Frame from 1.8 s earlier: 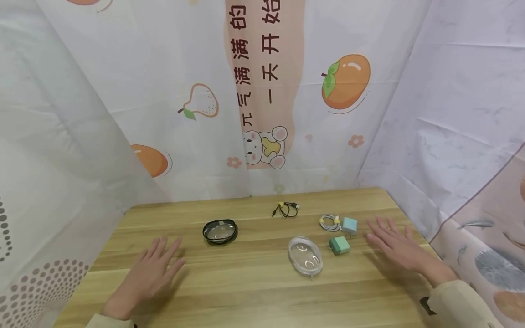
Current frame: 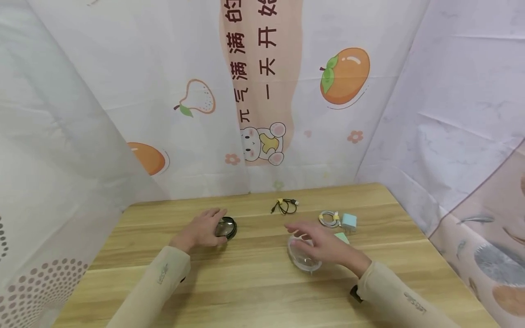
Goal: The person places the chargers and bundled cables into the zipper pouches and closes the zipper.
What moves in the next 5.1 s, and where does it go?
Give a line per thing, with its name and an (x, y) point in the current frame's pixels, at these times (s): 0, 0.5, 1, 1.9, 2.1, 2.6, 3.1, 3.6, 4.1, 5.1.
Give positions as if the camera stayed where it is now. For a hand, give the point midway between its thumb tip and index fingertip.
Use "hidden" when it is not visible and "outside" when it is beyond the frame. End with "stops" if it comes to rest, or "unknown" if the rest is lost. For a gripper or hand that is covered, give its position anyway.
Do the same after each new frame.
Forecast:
clear pouch with white zipper: (304, 254) (303, 253) (287, 254) (276, 254) stops
left hand: (224, 226) (252, 236) (282, 255) (279, 253) (275, 254) (266, 248) (271, 250) stops
right hand: (289, 236) (298, 239) (291, 240) (275, 260) (275, 260) (276, 258) (275, 258) (276, 258) (276, 260) (313, 215)

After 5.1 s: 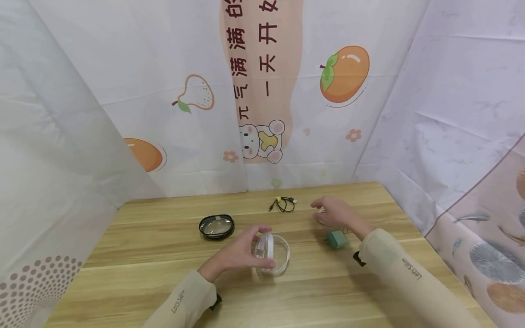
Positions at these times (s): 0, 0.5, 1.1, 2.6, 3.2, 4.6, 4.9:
coiled white cable with yellow tie: (323, 215) (325, 217) (325, 217) (317, 221) (313, 219) (279, 239) (279, 241)
left hand: (271, 248) (273, 249) (272, 247) (271, 247) (272, 247) (274, 238) (275, 238)
right hand: (311, 213) (326, 216) (331, 221) (321, 224) (315, 219) (281, 242) (278, 242)

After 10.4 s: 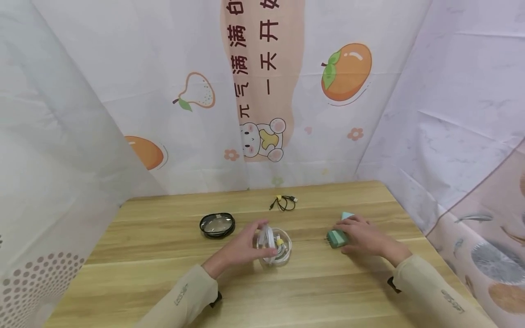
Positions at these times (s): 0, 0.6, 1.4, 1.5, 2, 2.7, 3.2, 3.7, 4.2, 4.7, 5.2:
green charger: (336, 238) (337, 238) (336, 238) (336, 238) (335, 237) (306, 232) (288, 233) (282, 239) (280, 241) (276, 244) (275, 244)
right hand: (337, 241) (337, 241) (336, 241) (336, 242) (333, 240) (304, 236) (285, 238) (279, 245) (276, 246) (275, 249) (275, 251)

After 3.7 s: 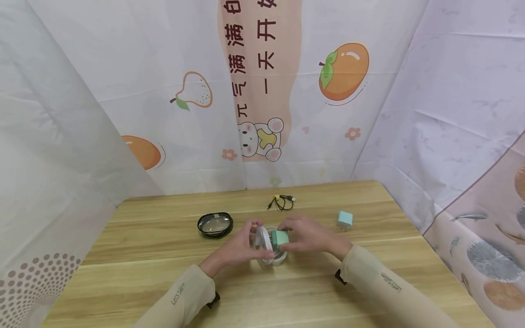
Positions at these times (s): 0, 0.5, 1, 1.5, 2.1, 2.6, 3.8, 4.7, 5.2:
clear pouch with white zipper: (271, 246) (271, 245) (273, 246) (273, 247) (273, 246) (273, 247) (265, 236) stops
green charger: (280, 239) (278, 241) (274, 244) (273, 243) (273, 242) (274, 242) (266, 232) stops
left hand: (266, 241) (268, 240) (265, 240) (265, 236) (272, 249) (266, 249) (266, 233) (267, 231) (266, 228)
right hand: (277, 244) (274, 246) (273, 249) (273, 250) (274, 249) (274, 249) (265, 235) (268, 226) (269, 226)

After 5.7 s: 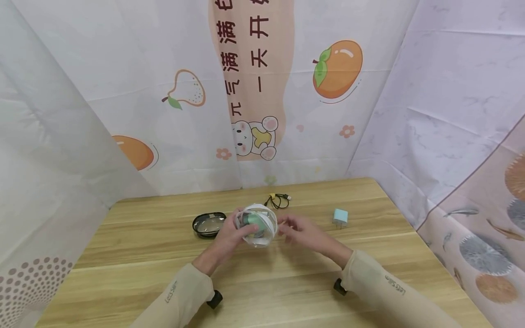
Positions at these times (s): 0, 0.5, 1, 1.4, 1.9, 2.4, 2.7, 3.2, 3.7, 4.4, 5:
clear pouch with white zipper: (258, 225) (256, 221) (256, 224) (256, 225) (262, 230) (261, 235) (262, 237) (262, 231) (260, 225) (259, 230) (260, 232)
green charger: (256, 222) (254, 220) (254, 224) (256, 225) (259, 233) (260, 239) (262, 241) (263, 234) (263, 229) (261, 234) (262, 237)
left hand: (254, 221) (252, 217) (256, 220) (257, 222) (259, 231) (262, 239) (266, 244) (263, 234) (260, 231) (261, 232) (264, 235)
right hand: (274, 229) (266, 242) (269, 244) (271, 243) (278, 238) (283, 236) (280, 237) (282, 230) (279, 232) (275, 237) (279, 235)

